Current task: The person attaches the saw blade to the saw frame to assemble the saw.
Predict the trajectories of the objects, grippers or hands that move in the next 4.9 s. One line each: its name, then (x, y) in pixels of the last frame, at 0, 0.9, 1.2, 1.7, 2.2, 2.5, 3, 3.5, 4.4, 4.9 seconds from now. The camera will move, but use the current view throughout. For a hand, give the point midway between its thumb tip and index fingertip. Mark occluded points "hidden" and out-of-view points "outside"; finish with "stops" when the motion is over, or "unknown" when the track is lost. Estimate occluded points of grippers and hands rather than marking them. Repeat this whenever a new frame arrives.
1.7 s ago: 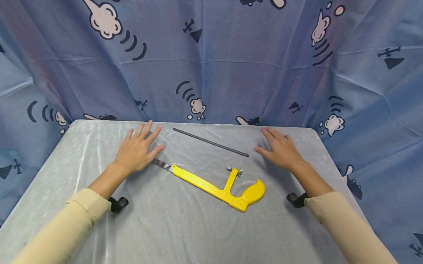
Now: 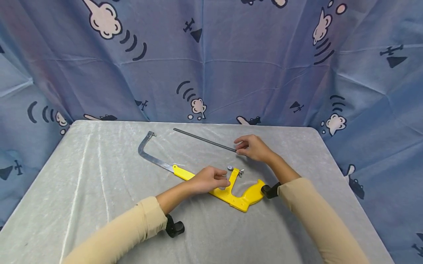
thin metal saw blade: (211, 142) (211, 142) (211, 142) (211, 142) (211, 142) (210, 144) (210, 145) (207, 144) (195, 147) (193, 147)
right hand: (243, 147) (241, 148) (241, 148) (240, 149) (239, 149) (238, 152) (237, 154) (236, 154) (224, 156) (222, 156)

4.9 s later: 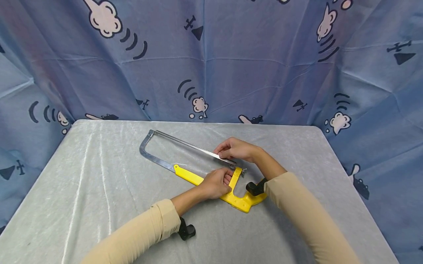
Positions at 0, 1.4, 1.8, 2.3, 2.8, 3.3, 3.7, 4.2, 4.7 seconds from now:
right hand: (223, 156) (222, 158) (223, 158) (223, 158) (231, 152) (247, 162) (250, 164) (251, 166) (250, 168)

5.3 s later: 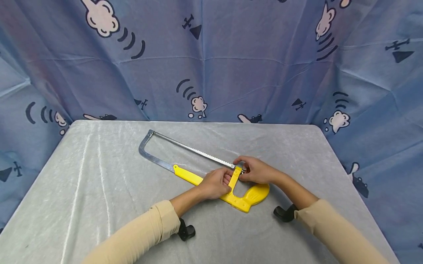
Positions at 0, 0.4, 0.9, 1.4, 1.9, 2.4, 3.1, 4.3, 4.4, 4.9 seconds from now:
right hand: (243, 171) (243, 170) (245, 167) (248, 165) (249, 166) (247, 171) (244, 168) (248, 164) (248, 164) (250, 169)

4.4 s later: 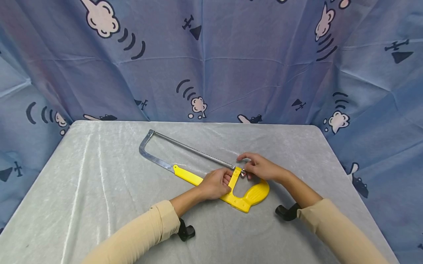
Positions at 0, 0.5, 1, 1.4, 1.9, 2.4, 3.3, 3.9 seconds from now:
right hand: (248, 164) (250, 170) (251, 174) stops

